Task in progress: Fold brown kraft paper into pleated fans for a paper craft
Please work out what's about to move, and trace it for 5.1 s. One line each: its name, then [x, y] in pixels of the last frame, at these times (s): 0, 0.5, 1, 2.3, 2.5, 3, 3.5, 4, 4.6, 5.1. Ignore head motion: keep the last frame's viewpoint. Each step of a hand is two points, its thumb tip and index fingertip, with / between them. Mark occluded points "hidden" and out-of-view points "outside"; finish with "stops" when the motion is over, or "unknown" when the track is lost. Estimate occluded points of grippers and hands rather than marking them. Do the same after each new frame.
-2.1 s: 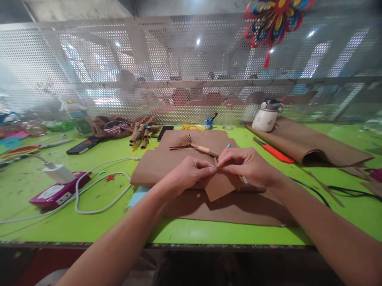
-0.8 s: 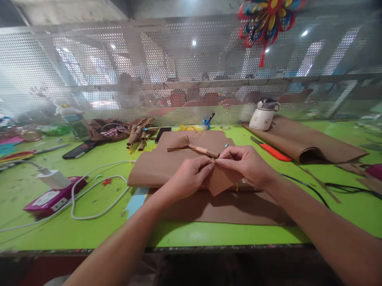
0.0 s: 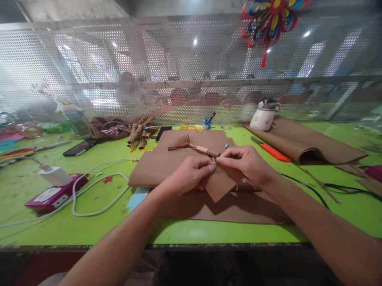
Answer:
small brown kraft paper piece: [220, 182] [216, 180] [221, 174] [223, 169] [228, 171] [215, 178] [215, 172] [216, 172] [216, 178] [215, 177]
left hand: [219, 168]/[213, 177] [217, 166]/[212, 175] [215, 167]/[214, 177] [213, 164]/[208, 170] [211, 164]/[209, 168] [206, 151]/[210, 157] [211, 163]/[207, 163] [211, 162]/[210, 161] [215, 162]/[214, 172] [210, 164]/[213, 169]
right hand: [218, 161]/[220, 165] [215, 159]/[217, 165] [220, 156]/[223, 160] [228, 145]/[225, 153] [230, 150]/[221, 148] [219, 167]/[220, 173] [219, 162]/[216, 158] [219, 161]/[217, 159] [218, 165]/[213, 164] [217, 166]/[216, 162]

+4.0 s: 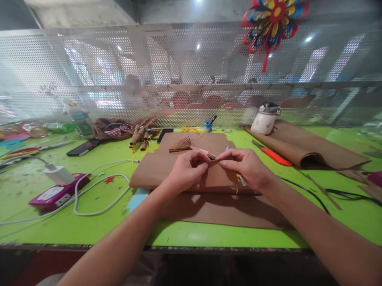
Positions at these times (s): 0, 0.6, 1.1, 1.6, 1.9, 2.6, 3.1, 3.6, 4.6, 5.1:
small brown kraft paper piece: [217, 175] [216, 181] [216, 180] [217, 179] [214, 182] [216, 184] [217, 183] [214, 175] [219, 179] [222, 176]
left hand: [211, 165]/[210, 163] [216, 165]/[214, 174] [210, 167]/[213, 171] [214, 164]/[215, 169] [215, 166]/[217, 173] [218, 171]/[218, 177] [218, 171]/[215, 177] [213, 168]/[213, 174] [215, 168]/[219, 172] [215, 173]/[213, 178]

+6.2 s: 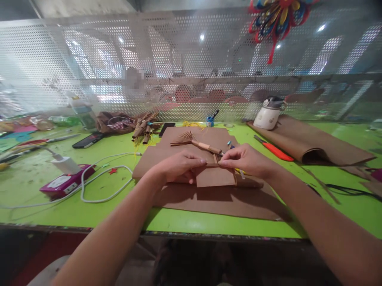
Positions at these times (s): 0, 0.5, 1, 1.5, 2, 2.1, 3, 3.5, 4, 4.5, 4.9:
small brown kraft paper piece: [215, 175] [217, 177] [213, 169] [211, 188] [215, 209] [215, 209] [215, 209] [214, 210] [217, 209] [218, 209] [221, 213]
left hand: [210, 162]/[199, 173] [213, 169]/[207, 176] [210, 164]/[212, 165] [205, 176]/[204, 176] [205, 194]/[205, 196] [205, 194]/[204, 196] [201, 200]/[199, 203] [202, 205]/[200, 208] [219, 195]/[207, 206] [218, 198]/[213, 207] [219, 201]/[212, 212]
right hand: [219, 164]/[223, 171] [220, 165]/[222, 169] [216, 165]/[211, 160] [214, 176]/[217, 183] [217, 196]/[217, 200] [217, 196]/[217, 199] [229, 201]/[227, 204] [228, 206]/[226, 206] [230, 205]/[231, 206] [226, 201]/[222, 190] [225, 199]/[226, 206]

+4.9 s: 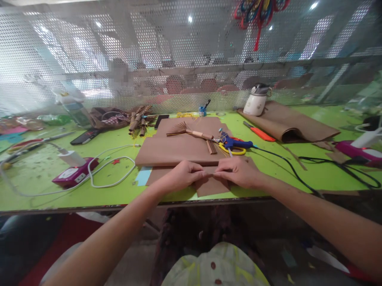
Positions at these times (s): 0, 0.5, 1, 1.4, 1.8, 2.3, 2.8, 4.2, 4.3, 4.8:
small brown kraft paper piece: [212, 184] [214, 185] [216, 185] [215, 186] [212, 184] [209, 182] [221, 191] [208, 183] stops
left hand: [209, 174]/[205, 185] [209, 175]/[201, 187] [211, 178]/[206, 186] [210, 177]/[206, 187] [207, 177]/[202, 185] [200, 175]/[193, 182] [211, 183]/[211, 187] [201, 175]/[204, 180] [200, 175]/[201, 180] [194, 178]/[196, 181]
right hand: [215, 174]/[217, 180] [216, 174]/[219, 180] [219, 173]/[223, 180] [216, 177]/[212, 178] [216, 173]/[218, 177] [219, 175]/[216, 177] [225, 189]/[216, 186] [211, 175]/[213, 179] [213, 176]/[216, 179] [221, 177]/[221, 181]

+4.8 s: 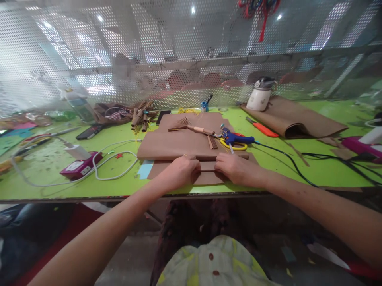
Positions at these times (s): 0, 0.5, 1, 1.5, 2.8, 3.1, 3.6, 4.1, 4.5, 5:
small brown kraft paper piece: [208, 176] [207, 171] [205, 176] [208, 179] [212, 169] [209, 169] [207, 176] stops
left hand: [194, 172]/[196, 175] [205, 159]/[203, 169] [209, 168]/[199, 179] [208, 173]/[209, 177] [204, 175]/[203, 179] [200, 157]/[202, 160] [204, 171]/[203, 173] [204, 168]/[203, 172] [201, 169]/[201, 173] [196, 173]/[197, 177]
right hand: [220, 171]/[220, 176] [220, 169]/[221, 173] [218, 170]/[213, 167] [215, 171]/[215, 174] [213, 174]/[207, 172] [212, 167]/[211, 169] [208, 171]/[208, 174] [214, 170]/[216, 174] [218, 168]/[219, 173] [221, 172]/[222, 175]

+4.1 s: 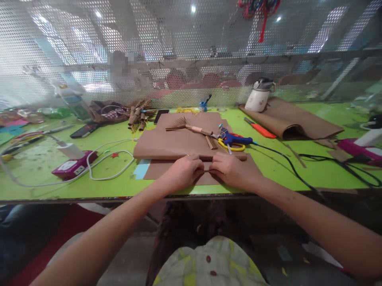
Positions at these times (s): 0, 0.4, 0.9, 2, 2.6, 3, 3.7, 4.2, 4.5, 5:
left hand: [202, 169]/[201, 173] [199, 170]/[199, 174] [194, 174]/[195, 177] [208, 167]/[202, 178] [200, 172]/[197, 177] [202, 172]/[201, 175] [204, 172]/[202, 178] [204, 171]/[202, 177] [207, 172]/[206, 174] [201, 172]/[200, 178]
right hand: [212, 171]/[214, 175] [216, 169]/[217, 173] [219, 172]/[220, 176] [207, 166]/[211, 172] [217, 162]/[219, 166] [212, 174]/[201, 164] [211, 173]/[211, 176] [216, 170]/[216, 174] [212, 171]/[211, 174] [218, 172]/[219, 176]

